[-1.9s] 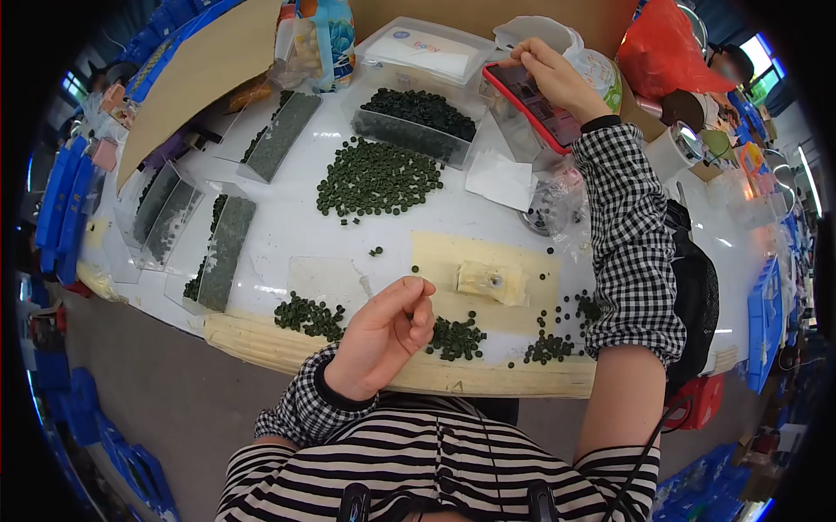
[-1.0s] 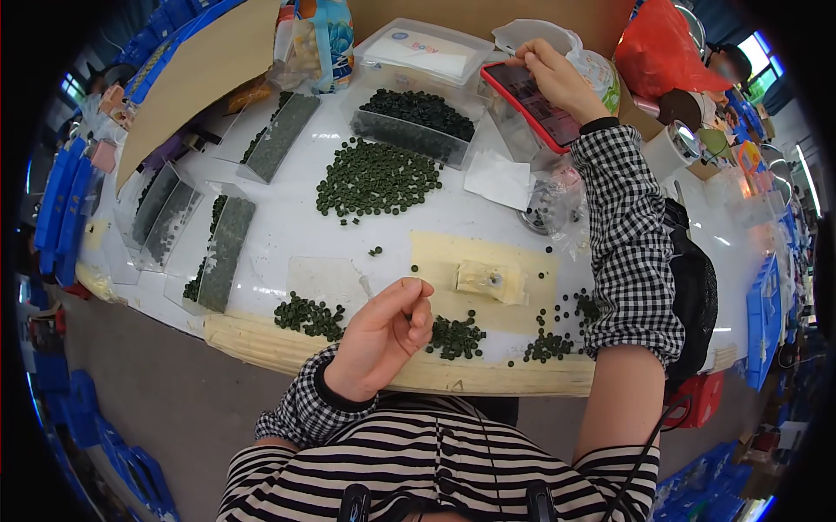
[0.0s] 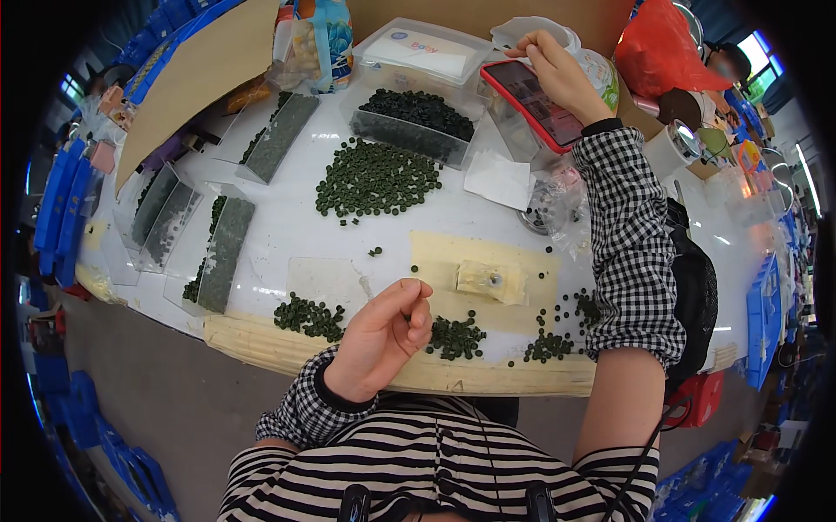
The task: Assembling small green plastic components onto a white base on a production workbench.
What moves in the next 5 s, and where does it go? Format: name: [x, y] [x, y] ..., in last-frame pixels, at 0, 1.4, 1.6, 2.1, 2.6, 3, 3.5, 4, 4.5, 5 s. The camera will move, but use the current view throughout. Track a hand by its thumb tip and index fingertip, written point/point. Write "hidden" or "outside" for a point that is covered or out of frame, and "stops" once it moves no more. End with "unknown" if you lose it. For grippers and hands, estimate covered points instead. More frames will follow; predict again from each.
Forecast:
small green plastic cap: hidden hidden hidden hidden [475, 358] hidden hidden hidden [477, 339] [478, 337]
right hand: [530, 46]/[520, 48] [640, 204]/[631, 208] [582, 307]/[584, 302] [484, 347]/[485, 341] [483, 363]/[491, 357] [578, 338]/[583, 332] [547, 324]/[553, 323] [538, 336]/[546, 332] [484, 346]/[488, 333] [480, 348]/[485, 335]

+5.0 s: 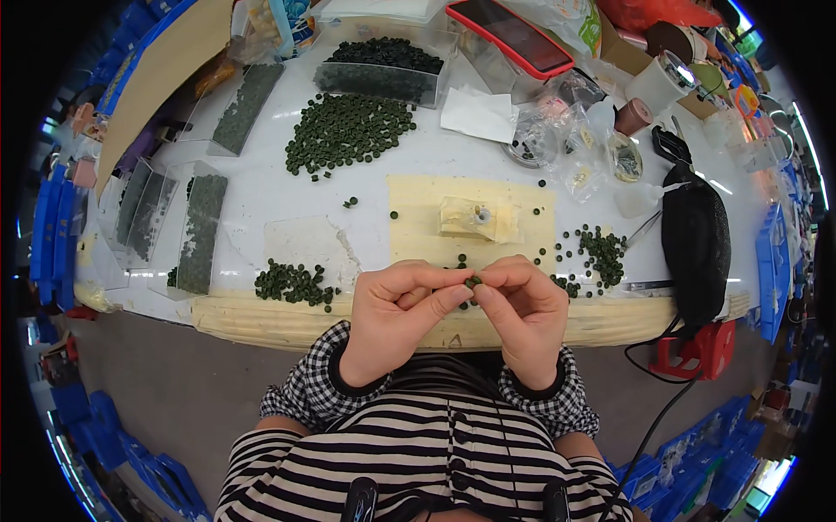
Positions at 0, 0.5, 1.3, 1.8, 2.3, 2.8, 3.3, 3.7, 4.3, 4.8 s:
left hand: [460, 296]/[465, 269] [451, 295]/[457, 272] [455, 301]/[464, 274] [456, 301]/[466, 278] [458, 299]/[466, 276] [459, 296]/[465, 272] [455, 295]/[464, 273] [456, 292]/[467, 272] [456, 295]/[466, 275] [430, 293]/[434, 274]
right hand: [475, 295]/[478, 279] [471, 303]/[469, 285] [475, 310]/[473, 288] [474, 312]/[472, 290] [480, 306]/[478, 286] [482, 303]/[477, 282] [479, 303]/[474, 282] [477, 305]/[473, 282] [474, 308]/[470, 288] [535, 276]/[539, 256]

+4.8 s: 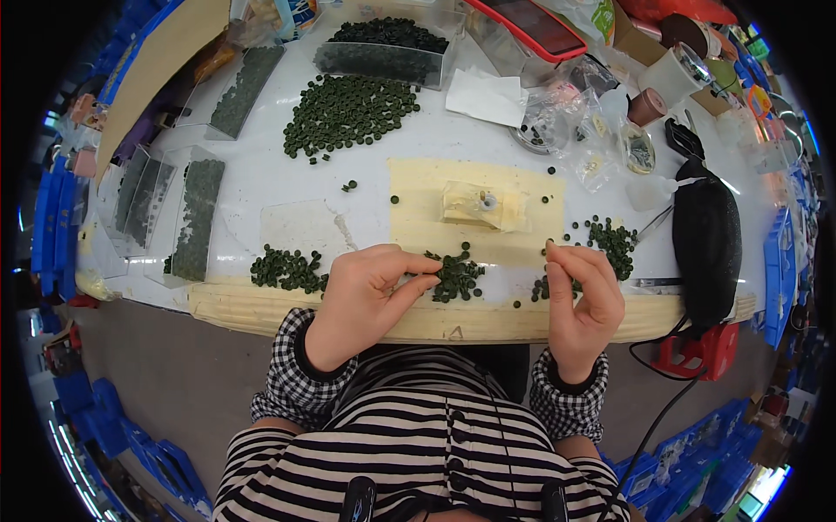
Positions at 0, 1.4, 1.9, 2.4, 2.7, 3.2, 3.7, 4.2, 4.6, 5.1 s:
small green plastic cap: hidden hidden [453, 276] [458, 282] [472, 290] [469, 287] [475, 288] [478, 298] [475, 288] [470, 289]
left hand: [431, 282]/[436, 263] [431, 268]/[459, 250] [436, 273]/[465, 258] [445, 285]/[455, 271] [454, 295]/[465, 279] [454, 292]/[464, 279] [461, 300]/[469, 278] [460, 299]/[476, 282] [460, 295]/[470, 276] [455, 296]/[467, 278]
right hand: [542, 268]/[548, 247] [512, 297]/[520, 288] [485, 295]/[487, 281] [483, 294]/[483, 272] [478, 298]/[480, 282] [473, 300]/[476, 285] [478, 306]/[479, 284] [478, 317]/[479, 296] [479, 309]/[480, 287] [473, 310]/[475, 289]

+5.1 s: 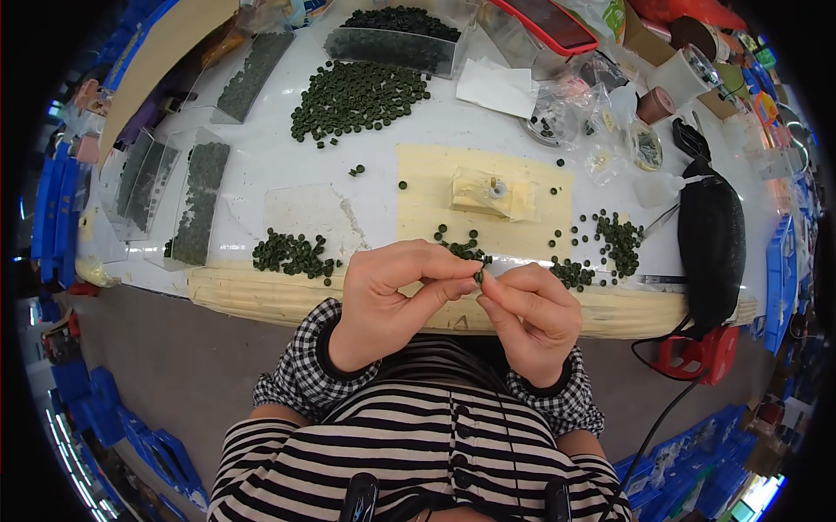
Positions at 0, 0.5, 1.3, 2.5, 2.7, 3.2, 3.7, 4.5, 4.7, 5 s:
left hand: [462, 283]/[475, 265] [465, 281]/[477, 264] [374, 241]/[378, 229] [333, 274]/[330, 235] [337, 274]/[337, 244] [334, 255]/[332, 245] [334, 249]/[327, 246] [335, 247]/[318, 249] [334, 246]/[318, 250] [341, 242]/[320, 247]
right hand: [479, 299]/[483, 276] [487, 296]/[486, 272] [535, 270]/[538, 251] [565, 270]/[571, 248] [557, 268]/[558, 246] [611, 45]/[604, 40] [594, 16]/[584, 15] outside [590, 1]/outside [580, 3]/outside

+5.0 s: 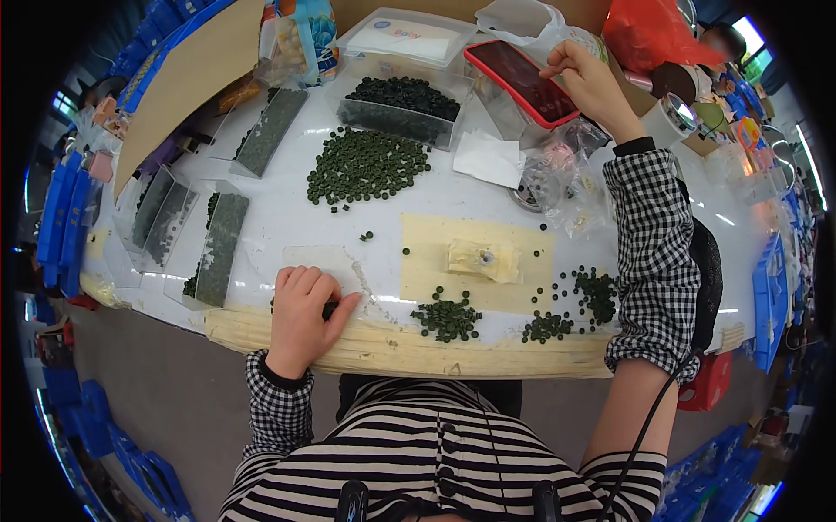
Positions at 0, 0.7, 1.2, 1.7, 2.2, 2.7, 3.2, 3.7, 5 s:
left hand: [351, 297]/[333, 300] [354, 294]/[331, 306] [352, 293]/[328, 309] [359, 297]/[336, 305] [363, 304]/[334, 309] [365, 308]/[336, 309] [362, 306]/[333, 313] [360, 303]/[332, 312] [328, 285]/[304, 291]
right hand: [565, 68]/[552, 61] [558, 75]/[542, 72] [562, 67]/[546, 61] [555, 65]/[541, 57] [551, 62]/[535, 55] [547, 59]/[531, 50] [566, 61]/[556, 58] [566, 63]/[551, 59] [556, 265]/[514, 254]

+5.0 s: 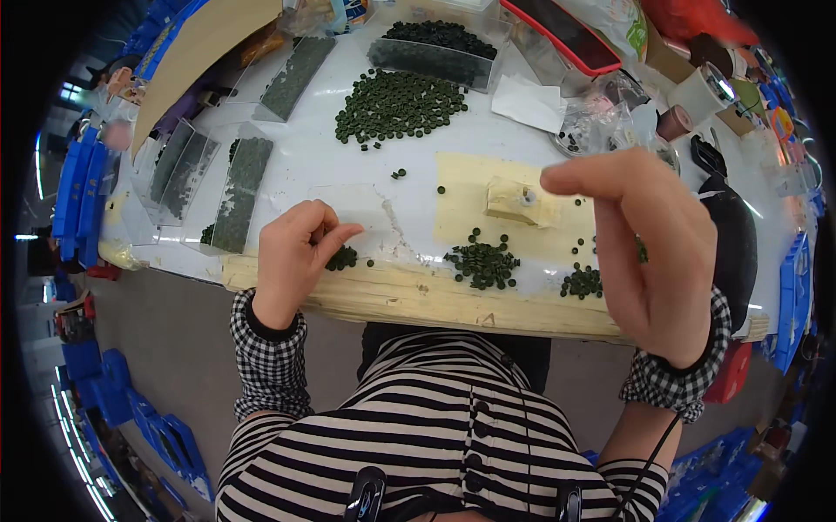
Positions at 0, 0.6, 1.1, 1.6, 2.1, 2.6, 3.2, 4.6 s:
small green plastic cylinder: [395, 175] [395, 175] [395, 175] [395, 175] [395, 175] [405, 189] stops
left hand: [354, 226]/[327, 232] [370, 242]/[344, 249] [284, 169]/[286, 197] [289, 172]/[304, 173] [386, 194]/[380, 183] [357, 181]/[357, 189] [402, 208]/[421, 200] [495, 258]/[506, 239]
right hand: [611, 194]/[568, 175] [660, 254]/[642, 233] [621, 266]/[604, 249] [594, 271]/[574, 256] [604, 274]/[589, 253] [602, 254]/[604, 240] [588, 248]/[592, 242] [517, 262]/[525, 248]

